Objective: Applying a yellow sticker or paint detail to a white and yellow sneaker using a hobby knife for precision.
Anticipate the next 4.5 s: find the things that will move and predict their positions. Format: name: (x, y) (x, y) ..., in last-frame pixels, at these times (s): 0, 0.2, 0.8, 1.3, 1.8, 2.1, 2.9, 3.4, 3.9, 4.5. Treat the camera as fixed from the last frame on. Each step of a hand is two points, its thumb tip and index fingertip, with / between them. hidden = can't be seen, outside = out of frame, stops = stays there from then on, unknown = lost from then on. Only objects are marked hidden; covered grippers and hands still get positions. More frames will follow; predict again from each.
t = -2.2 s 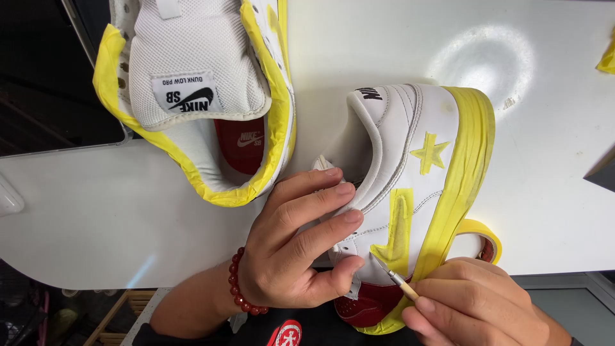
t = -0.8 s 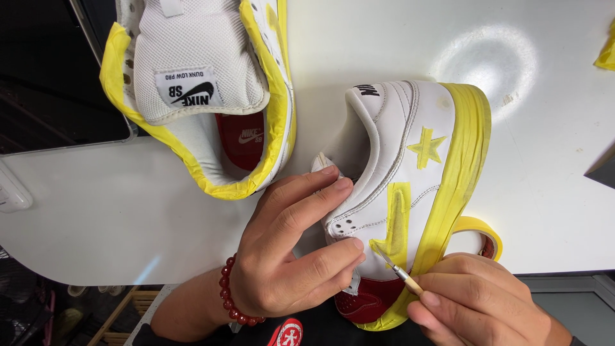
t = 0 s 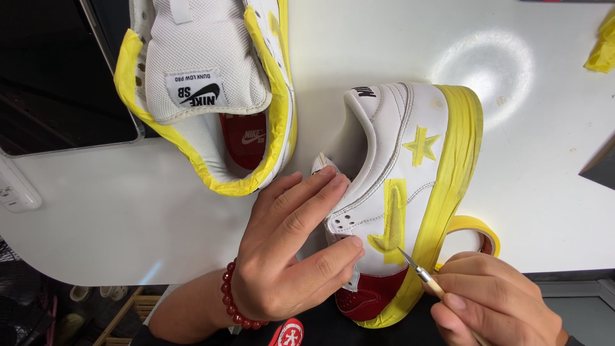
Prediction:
wooden-handled hobby knife: (449, 302) (444, 293) (501, 282) (497, 300) (459, 312) (450, 307) (445, 299) (438, 301) (434, 300) (433, 299)
white sneaker with red toe and yellow tape: (404, 197) (405, 194) (420, 204) (418, 208) (422, 203) (420, 202) stops
left hand: (353, 251)/(355, 237) (358, 240)/(357, 227) (372, 259)/(372, 246) (375, 234)/(362, 232) (355, 244)/(372, 227) (356, 246)/(370, 229) (357, 249)/(369, 229) (356, 242)/(370, 228) stops
right hand: (426, 299)/(444, 290) (424, 290)/(448, 281) (537, 325)/(496, 270) (508, 327)/(469, 272) (424, 286)/(450, 291) (416, 283)/(444, 291) (413, 280)/(443, 286) (405, 279)/(438, 286) (402, 277)/(434, 285) (401, 278)/(433, 286)

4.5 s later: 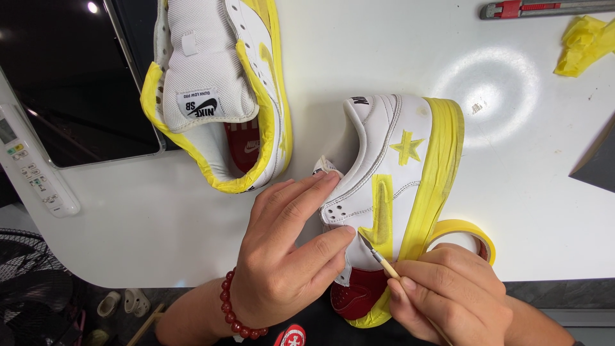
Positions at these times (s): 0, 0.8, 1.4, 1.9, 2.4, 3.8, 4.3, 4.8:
wooden-handled hobby knife: (410, 293) (414, 288) (413, 289) (412, 291) (411, 290) (470, 275) (469, 270) (486, 272)
left hand: (337, 241)/(346, 224) (338, 242)/(344, 225) (338, 243)/(344, 226) (338, 242)/(344, 225) (338, 242)/(342, 227) (347, 243)/(360, 230) (354, 253)/(367, 241) (359, 251)/(337, 199)
right hand: (382, 275)/(408, 280) (386, 273)/(412, 276) (386, 274)/(412, 276) (385, 275)/(412, 276) (385, 274)/(411, 275) (453, 261)/(458, 259) (451, 257)/(457, 255) (466, 256)/(466, 251)

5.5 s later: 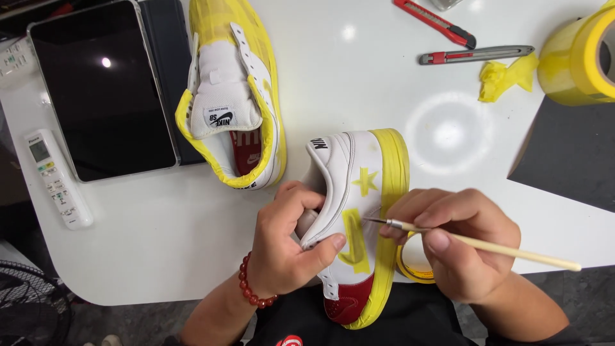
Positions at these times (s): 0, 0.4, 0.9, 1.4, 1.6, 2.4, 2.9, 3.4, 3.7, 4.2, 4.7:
wooden-handled hobby knife: (466, 241) (426, 289) (402, 282) (402, 281) (402, 279) (406, 286) (405, 287) (408, 287) (408, 289) (434, 285) (427, 282)
white sneaker with red toe and yellow tape: (357, 219) (358, 233) (353, 230) (354, 231) (355, 231) (357, 233) (357, 233) (358, 233) (359, 234) stops
left hand: (337, 238)/(325, 211) (335, 267)/(323, 239) (330, 271)/(321, 240) (332, 271)/(323, 240) (333, 272)/(324, 241) (335, 277)/(323, 245) (336, 277)/(325, 245) (337, 277)/(325, 248) (339, 279)/(328, 248) stops
right hand: (432, 233)/(428, 226) (390, 273)/(406, 267) (371, 271)/(387, 263) (370, 277)/(391, 264) (369, 276)/(391, 262) (375, 278)/(397, 268) (373, 276)/(395, 266) (376, 275)/(399, 271) (377, 276)/(400, 274) (406, 274)/(427, 270) (399, 272)/(415, 271)

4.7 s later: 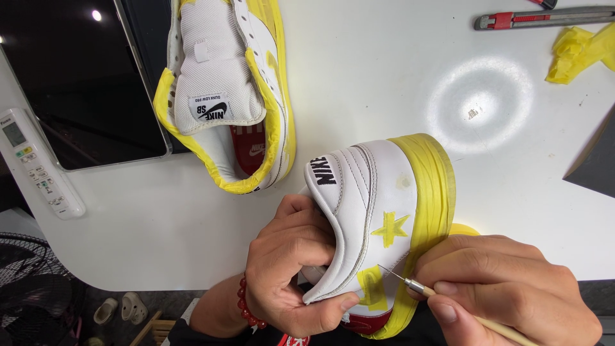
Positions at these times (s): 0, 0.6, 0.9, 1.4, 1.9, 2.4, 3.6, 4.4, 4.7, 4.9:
wooden-handled hobby knife: (461, 309) (462, 317) (458, 314) (461, 325) (449, 316) outside outside (472, 345) (487, 342) (477, 335)
white sneaker with red toe and yellow tape: (377, 243) (378, 245) (376, 244) (373, 243) (367, 256) (377, 291) (380, 303) (387, 284) (388, 266) (389, 256)
left hand: (348, 293)/(337, 258) (347, 295)/(337, 262) (347, 294)/(337, 261) (345, 293)/(334, 260) (359, 305)/(342, 278) (377, 343)/(351, 326) outside/(352, 338) (379, 328)/(361, 308) (377, 306)/(358, 284) (375, 290)/(359, 267)
right hand: (426, 292)/(446, 292) (423, 294)/(446, 295) (427, 295)/(446, 295) (422, 304)/(446, 304) (371, 295)/(410, 300) (389, 335)/outside (386, 343)/outside (399, 315)/(448, 326) (402, 297)/(463, 309) (395, 275)/(456, 301)

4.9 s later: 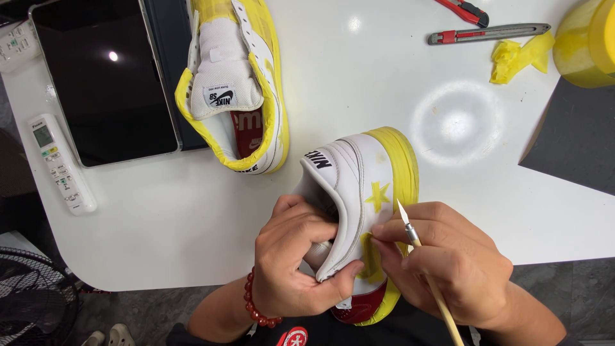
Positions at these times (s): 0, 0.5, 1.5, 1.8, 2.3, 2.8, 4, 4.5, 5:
wooden-handled hobby knife: (430, 280) (431, 271) (431, 236) (425, 212) (422, 197) (437, 230) (413, 232) (418, 231) (419, 229)
white sneaker with red toe and yellow tape: (363, 228) (371, 226) (362, 209) (358, 196) (354, 186) (359, 181) (358, 175) stops
left hand: (353, 259)/(338, 236) (357, 256)/(345, 228) (349, 236)/(328, 198) (350, 207)/(347, 167) (341, 184)/(338, 175) (343, 186)/(340, 177) (342, 177)/(336, 172) stops
right hand: (368, 243)/(410, 249) (376, 242)/(411, 248) (376, 216)/(407, 212) (370, 194)/(398, 187) (380, 187)/(399, 169) (409, 216)/(413, 205) (372, 215)/(393, 209) (378, 214)/(397, 209) (377, 211)/(399, 208)

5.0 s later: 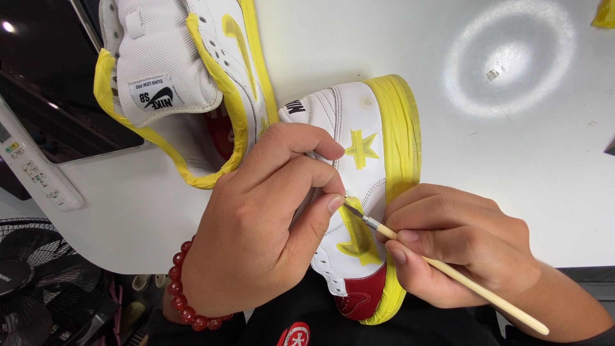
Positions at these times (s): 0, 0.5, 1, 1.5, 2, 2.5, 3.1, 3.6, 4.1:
wooden-handled hobby knife: (440, 265) (440, 271) (446, 270) (440, 270) (434, 276) (426, 279) stops
left hand: (335, 194)/(331, 189) (337, 198)/(330, 192) (341, 203)/(332, 194) (335, 193)/(327, 189) (333, 191)/(325, 188) (331, 196)/(333, 186) (348, 186)/(340, 182) stops
right hand: (384, 233)/(413, 235) (383, 239)/(415, 243) (390, 238)/(417, 239) (379, 233)/(412, 234) (378, 239)/(407, 237) (371, 244)/(402, 238) (370, 243)/(398, 239) (371, 243)/(402, 242) (373, 251)/(406, 244)

